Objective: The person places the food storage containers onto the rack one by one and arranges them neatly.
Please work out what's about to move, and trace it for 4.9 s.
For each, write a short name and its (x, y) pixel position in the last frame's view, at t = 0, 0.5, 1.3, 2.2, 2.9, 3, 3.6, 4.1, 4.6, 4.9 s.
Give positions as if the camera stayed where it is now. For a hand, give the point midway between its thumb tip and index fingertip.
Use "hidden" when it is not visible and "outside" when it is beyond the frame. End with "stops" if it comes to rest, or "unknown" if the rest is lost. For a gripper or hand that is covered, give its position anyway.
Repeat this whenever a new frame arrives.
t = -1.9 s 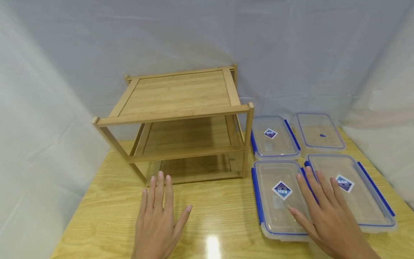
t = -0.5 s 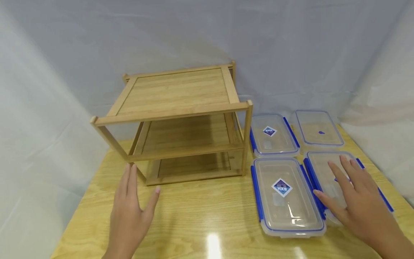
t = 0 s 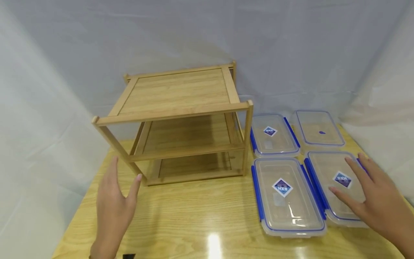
large clear container with blue clips: (347, 188) (347, 188) (347, 188) (347, 188) (347, 188) (347, 188) (359, 188) (364, 174) (355, 148) (343, 128)
left hand: (127, 165) (119, 160) (125, 152) stops
right hand: (329, 172) (342, 171) (349, 176) (349, 176) (352, 175) (353, 175) (366, 174) (375, 162) (370, 137) (360, 116)

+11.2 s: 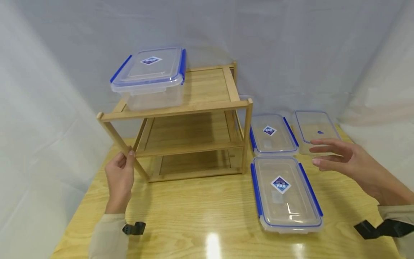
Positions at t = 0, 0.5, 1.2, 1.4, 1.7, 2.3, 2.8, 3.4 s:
large clear container with blue clips: (285, 194) (285, 194) (285, 194) (285, 194) (285, 194) (285, 194) (289, 192) (298, 187)
right hand: (304, 150) (304, 168) (295, 174) (293, 175) (292, 175) (292, 175) (296, 174) (308, 171)

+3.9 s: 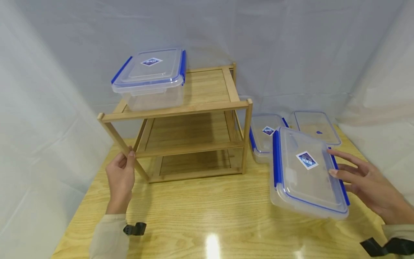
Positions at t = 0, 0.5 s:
large clear container with blue clips: (308, 172) (317, 141)
right hand: (321, 159) (335, 132)

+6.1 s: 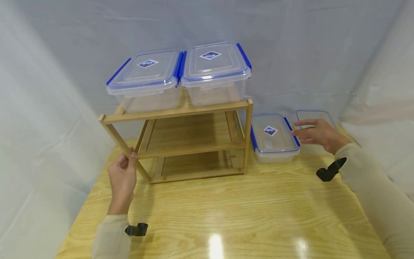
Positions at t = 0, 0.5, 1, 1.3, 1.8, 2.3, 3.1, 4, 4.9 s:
shallow clear container with blue clips: (274, 137) (274, 137) (272, 137) (270, 138) (269, 139) (268, 139) (276, 134) (301, 143) (300, 182)
right hand: (284, 128) (282, 132) (279, 136) (277, 138) (276, 139) (276, 138) (287, 134) (318, 148) (322, 186)

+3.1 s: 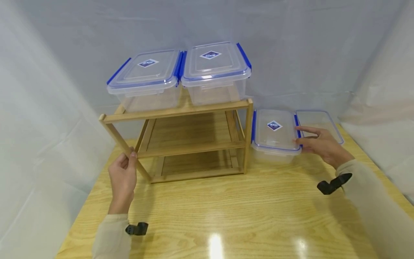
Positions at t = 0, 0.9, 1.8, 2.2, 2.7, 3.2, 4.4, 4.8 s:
shallow clear container with blue clips: (276, 134) (301, 143) (300, 182) (286, 198) (260, 202) (222, 193) (177, 149) (173, 142)
right hand: (287, 134) (317, 148) (322, 186) (311, 199) (287, 197) (248, 184) (195, 141) (190, 136)

